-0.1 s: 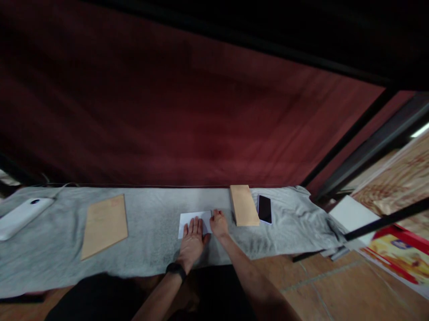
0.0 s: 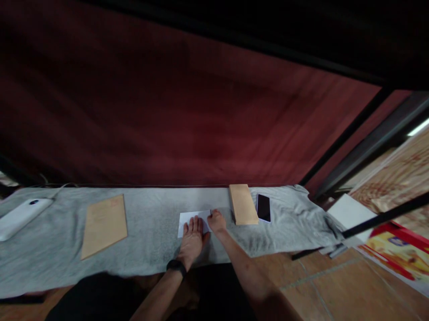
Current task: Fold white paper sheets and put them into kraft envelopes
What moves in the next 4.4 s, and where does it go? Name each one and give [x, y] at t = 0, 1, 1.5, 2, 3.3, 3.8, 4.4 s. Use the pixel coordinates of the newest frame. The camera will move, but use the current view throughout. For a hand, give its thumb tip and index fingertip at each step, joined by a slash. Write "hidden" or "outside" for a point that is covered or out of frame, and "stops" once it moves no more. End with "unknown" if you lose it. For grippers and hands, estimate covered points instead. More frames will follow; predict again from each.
folded white paper sheet: [195, 223] [203, 228] [205, 229] [211, 225] stops
kraft envelope: [105, 225] [105, 225] [105, 225] [105, 225] [103, 226] [133, 228] [169, 231]
left hand: [206, 233]/[200, 221] [196, 228]/[195, 226] [188, 235]/[187, 229] [206, 232]/[206, 222] [98, 241]/[90, 244] unknown
right hand: [212, 218]/[212, 214] [206, 232]/[202, 223] [195, 237]/[197, 225] [211, 234]/[212, 221] [202, 240]/[201, 228] [203, 238]/[201, 226] [192, 234]/[191, 231]

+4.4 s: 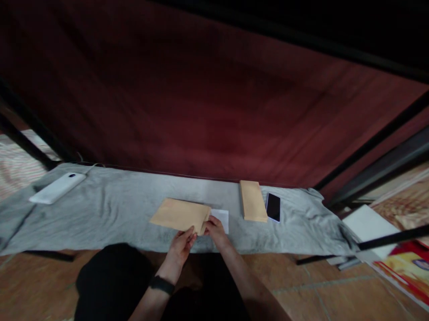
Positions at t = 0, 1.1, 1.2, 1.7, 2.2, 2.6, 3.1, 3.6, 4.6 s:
folded white paper sheet: [216, 220] [216, 220] [216, 220] [216, 220] [216, 220] [216, 220] [216, 220] [216, 220] [224, 209]
kraft envelope: [181, 216] [194, 225] [196, 224] [197, 224] [197, 223] [195, 226] [197, 232] [183, 227] [169, 225]
left hand: [196, 228]/[189, 231] [199, 245]/[206, 211] [200, 243]/[207, 211] [202, 237]/[208, 210] [205, 238]/[211, 213] [205, 242]/[212, 215] [206, 247]/[215, 221] [193, 241]/[202, 216] [177, 236]/[181, 208]
right hand: [202, 221]/[201, 219] [217, 229]/[212, 226] [219, 229]/[213, 225] [224, 224]/[224, 221] [217, 224]/[215, 222] [220, 227]/[218, 223] unknown

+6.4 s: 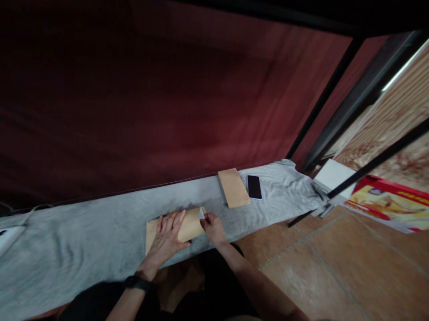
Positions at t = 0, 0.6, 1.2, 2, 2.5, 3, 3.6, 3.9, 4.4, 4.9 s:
kraft envelope: [175, 231] [181, 219] [187, 216] [186, 212] [186, 214] [186, 214] [186, 214] [186, 214] [186, 214] [192, 201]
left hand: [187, 239]/[184, 212] [189, 236]/[185, 212] [199, 235]/[193, 229] [196, 215]/[195, 205] [198, 209]/[198, 199] [196, 243]/[197, 230] [184, 237]/[186, 229] [182, 237]/[178, 230] [184, 235]/[178, 236] [199, 224]/[193, 223]
right hand: [202, 221]/[201, 222] [204, 221]/[205, 221] [204, 223]/[204, 222] [204, 233]/[198, 227] [204, 232]/[197, 227] [205, 234]/[199, 228] [192, 247]/[186, 236] [197, 245]/[193, 232] [199, 238]/[197, 228] [202, 220]/[197, 222]

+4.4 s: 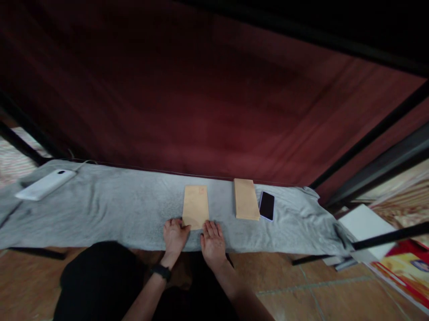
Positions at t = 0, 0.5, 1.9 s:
kraft envelope: [196, 207] [205, 197] [202, 207]
left hand: [188, 226]/[183, 225] [207, 220]/[201, 218] [212, 198]/[215, 190]
right hand: [201, 235]/[202, 225] [209, 218]/[204, 219] [202, 237]/[204, 222]

